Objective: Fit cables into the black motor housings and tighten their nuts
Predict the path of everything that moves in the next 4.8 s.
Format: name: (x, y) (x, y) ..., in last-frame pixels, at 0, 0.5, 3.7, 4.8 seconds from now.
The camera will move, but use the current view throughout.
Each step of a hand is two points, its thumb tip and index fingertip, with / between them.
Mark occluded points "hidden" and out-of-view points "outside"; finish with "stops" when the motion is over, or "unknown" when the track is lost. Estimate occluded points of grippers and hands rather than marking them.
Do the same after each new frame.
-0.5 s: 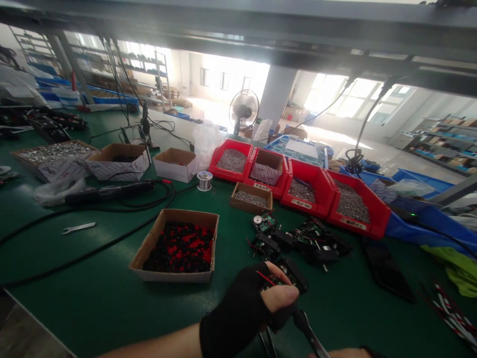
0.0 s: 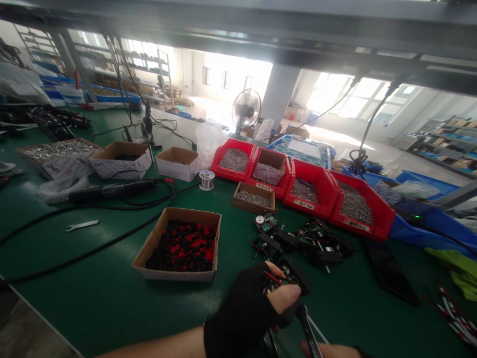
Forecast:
silver open-end wrench: hidden (342, 291) hidden (380, 295)
black motor housing with cable: (279, 292) (283, 297) (287, 310) (278, 290)
left hand: (302, 289)/(287, 285) (311, 310)/(295, 293) (313, 340)/(301, 299) (304, 296)/(296, 285)

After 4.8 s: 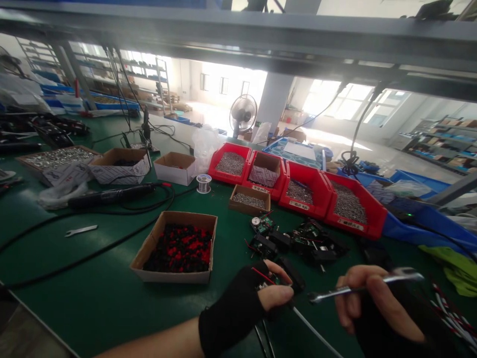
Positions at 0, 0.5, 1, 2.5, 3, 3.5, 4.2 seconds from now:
silver open-end wrench: (361, 287) (352, 291) (343, 293) hidden hidden (342, 296) (325, 291)
black motor housing with cable: (271, 288) (271, 287) (281, 303) (272, 289) (276, 297) (280, 302) (280, 310)
left hand: (294, 292)/(289, 283) (291, 292)/(283, 286) (305, 329)/(295, 291) (291, 291)/(285, 290) (297, 314)/(286, 296) (304, 326)/(291, 300) (288, 342)/(286, 294)

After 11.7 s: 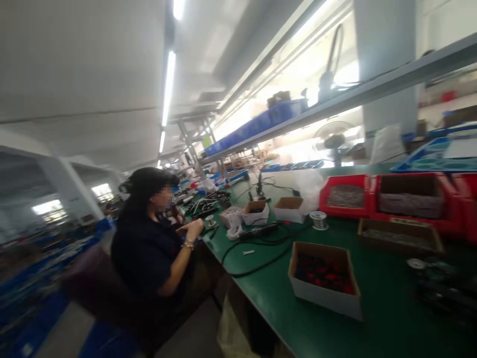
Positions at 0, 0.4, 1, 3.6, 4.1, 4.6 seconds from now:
black motor housing: hidden (457, 289) (451, 295) hidden hidden outside
black motor housing: hidden outside outside (437, 299) stops

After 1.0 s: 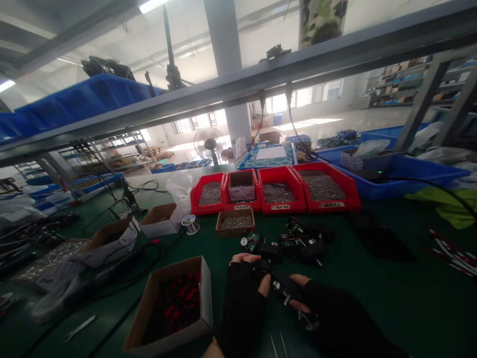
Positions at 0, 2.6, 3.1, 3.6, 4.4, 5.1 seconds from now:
silver open-end wrench: (302, 315) hidden hidden (432, 338) outside outside
black motor housing: (259, 271) hidden hidden (309, 324) stops
black motor housing: (287, 288) (255, 277) stops

